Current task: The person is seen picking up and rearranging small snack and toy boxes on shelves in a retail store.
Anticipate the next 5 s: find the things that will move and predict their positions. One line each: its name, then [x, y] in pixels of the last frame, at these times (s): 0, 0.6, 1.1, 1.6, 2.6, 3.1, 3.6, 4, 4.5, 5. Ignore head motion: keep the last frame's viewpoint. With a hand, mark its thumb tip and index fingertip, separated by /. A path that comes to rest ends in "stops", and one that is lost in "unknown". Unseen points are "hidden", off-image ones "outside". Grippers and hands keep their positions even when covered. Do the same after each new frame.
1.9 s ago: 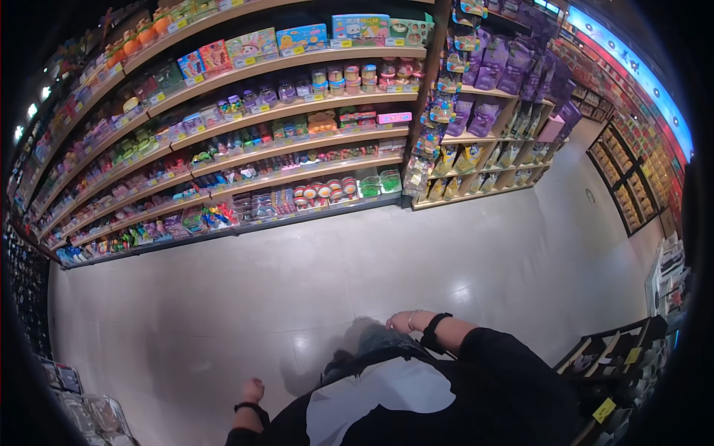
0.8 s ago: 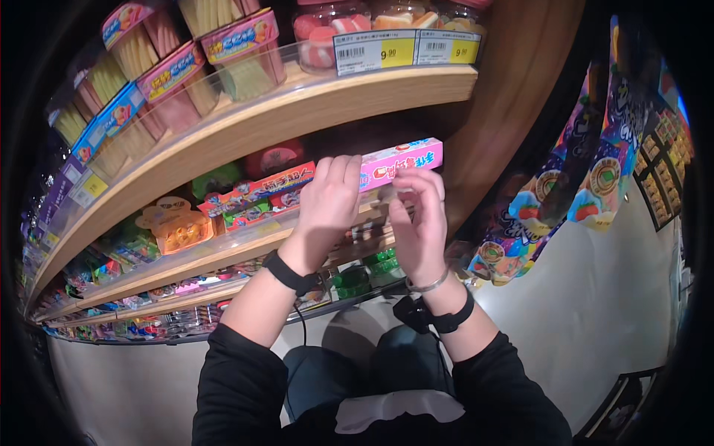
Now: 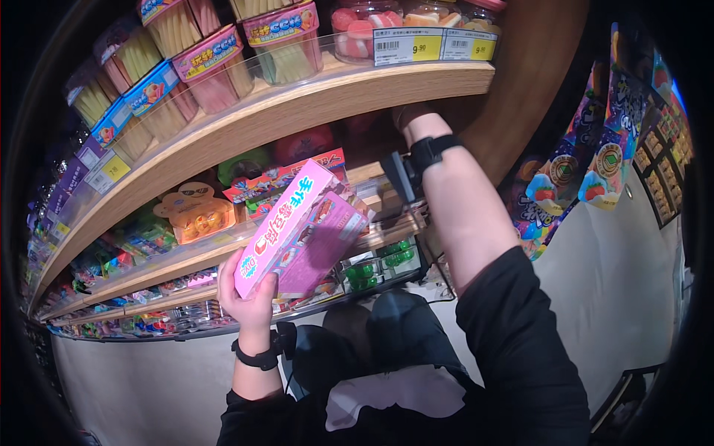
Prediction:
pink tofu candy kit box: [303, 232] [303, 228] [311, 232] [316, 259] [384, 242] [436, 188] [424, 150] [417, 147] [401, 157] [399, 142]
second pink tofu candy kit box: [366, 125] [375, 121] [382, 121] [379, 122] [416, 133] [416, 133] [416, 133] [416, 133] [416, 133] hidden
left hand: [275, 274]/[242, 251] [269, 261]/[248, 242] [285, 250]/[261, 229] [305, 255]/[274, 228] [318, 227]/[322, 197] [385, 223]/[364, 183] [400, 186]/[353, 140] [395, 167]/[360, 132] [397, 205]/[371, 169] [396, 215]/[377, 177]
right hand: [385, 87]/[400, 84] [423, 81]/[434, 79] [438, 90]/[447, 88] [430, 85]/[439, 84] [445, 236]/[438, 209] [476, 212]/[471, 202] [461, 158]/[463, 149] [447, 135]/[451, 128] [436, 138]/[440, 139] [453, 135]/[447, 142]

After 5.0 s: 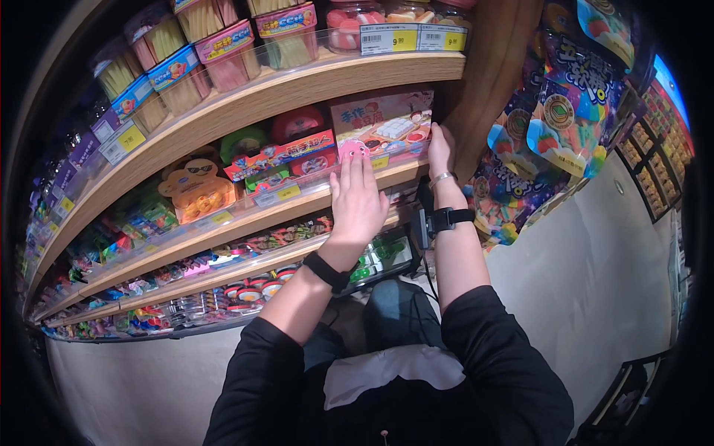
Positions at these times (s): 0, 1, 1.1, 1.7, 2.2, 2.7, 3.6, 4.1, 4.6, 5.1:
left hand: [382, 193]/[363, 158] [258, 186]/[225, 172] [258, 186]/[224, 172] [256, 193]/[222, 173] [283, 306]/[282, 302] [324, 283]/[323, 274] [340, 211]/[333, 203] [343, 210]/[337, 201] [343, 217]/[334, 204] [359, 296]/[359, 290]
right hand: [434, 123]/[429, 130] [370, 171]/[377, 141] [358, 177]/[361, 146] [327, 185]/[320, 160] [386, 183]/[386, 176] [387, 189]/[387, 178] [383, 197]/[383, 188] [386, 191]/[387, 183] [389, 213]/[386, 195] [405, 337]/[383, 312]

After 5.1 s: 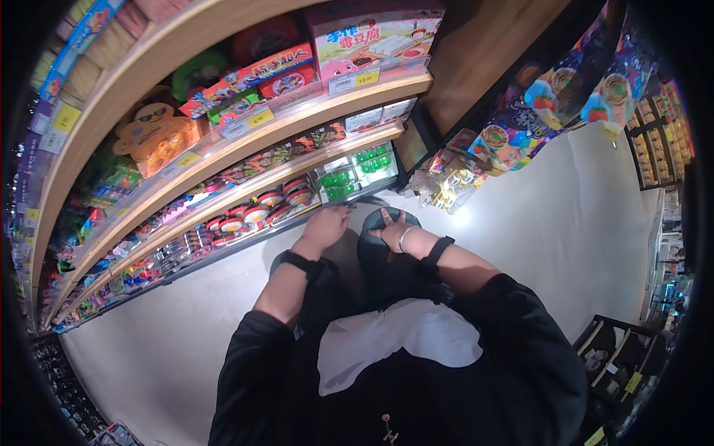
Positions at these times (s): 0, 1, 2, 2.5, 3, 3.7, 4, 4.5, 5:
blue and white MMXIONG chocolate box: [398, 110] [398, 110] [398, 110] [389, 118] [389, 116] [353, 311] hidden hidden hidden
left hand: [349, 219]/[348, 213] outside [361, 383]/[362, 379] [404, 376]/[401, 370] [411, 380]/[411, 375] [374, 394]/[304, 353] unknown
right hand: [395, 262]/[373, 234] [406, 434]/[420, 420] [389, 163]/[392, 138] [376, 137]/[376, 109] [376, 128]/[379, 114] [399, 305]/[403, 223] unknown

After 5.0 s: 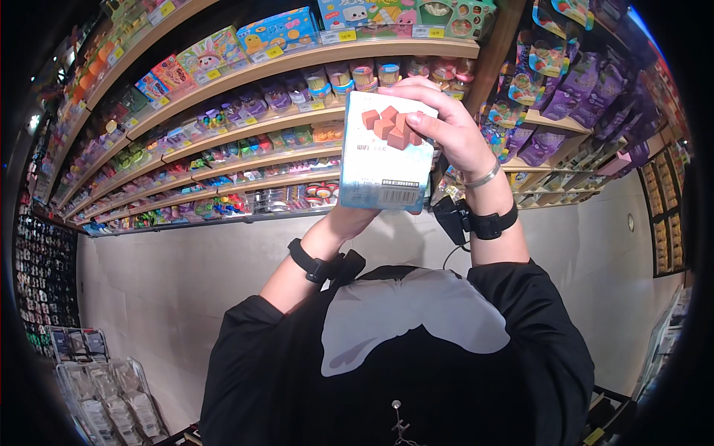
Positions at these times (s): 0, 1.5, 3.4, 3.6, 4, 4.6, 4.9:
blue and white MMXIONG chocolate box: [387, 152] [233, 202] [138, 393] [144, 428] outside outside outside
left hand: [392, 184]/[400, 151] [266, 220]/[266, 203] [139, 380]/[129, 358] [154, 412]/[134, 396] outside/[160, 431] outside/[170, 436] outside/[161, 426]
right hand: [410, 118]/[386, 97] [243, 162]/[223, 145] [151, 404]/[99, 368] [186, 438]/[129, 431] outside outside outside

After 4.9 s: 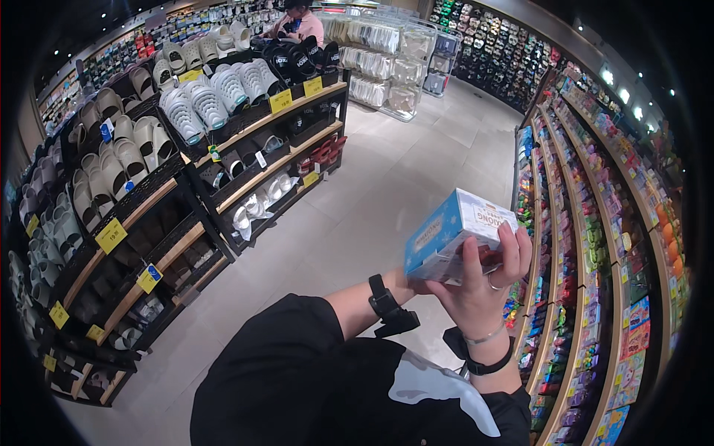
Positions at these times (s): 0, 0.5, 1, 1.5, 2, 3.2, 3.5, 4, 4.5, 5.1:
blue and white MMXIONG chocolate box: [459, 236] [473, 243] [537, 314] outside outside outside outside outside outside outside
left hand: [456, 234]/[487, 229] [459, 244]/[475, 236] [493, 300]/[510, 293] [447, 436]/[458, 440] outside outside outside outside outside outside
right hand: [433, 276]/[460, 241] [457, 312]/[533, 236] [567, 333]/[561, 306] outside outside outside outside outside outside outside

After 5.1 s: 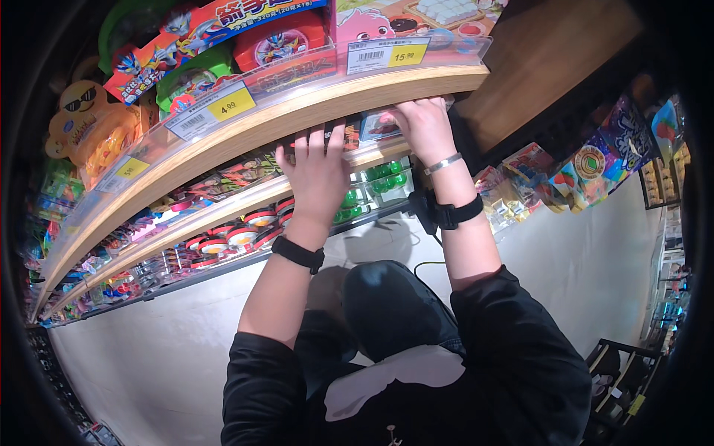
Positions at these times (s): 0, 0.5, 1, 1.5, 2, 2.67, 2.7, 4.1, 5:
green jelly candy pack: [388, 183] [388, 183] [384, 184] [388, 189] [384, 188] [379, 197] [378, 196] [364, 208] [364, 208]
second green jelly candy pack: [385, 171] [385, 171] [385, 171] [385, 171] [385, 171] [385, 171] [385, 171] [395, 187] [381, 193]
left hand: [341, 159]/[342, 124] [340, 162]/[343, 121] [346, 220]/[342, 205] [352, 218]/[353, 204] [387, 228]/[386, 214] [384, 231]/[385, 214] [384, 231]/[385, 214] [384, 231]/[385, 213] [389, 225]/[388, 213]
right hand: [387, 117]/[393, 106] [384, 135]/[386, 118] [386, 183]/[381, 178] [388, 182]/[385, 181] [391, 178]/[390, 178] [396, 187]/[394, 186] [396, 188]/[395, 187] [406, 180]/[405, 172] [380, 131]/[384, 121]

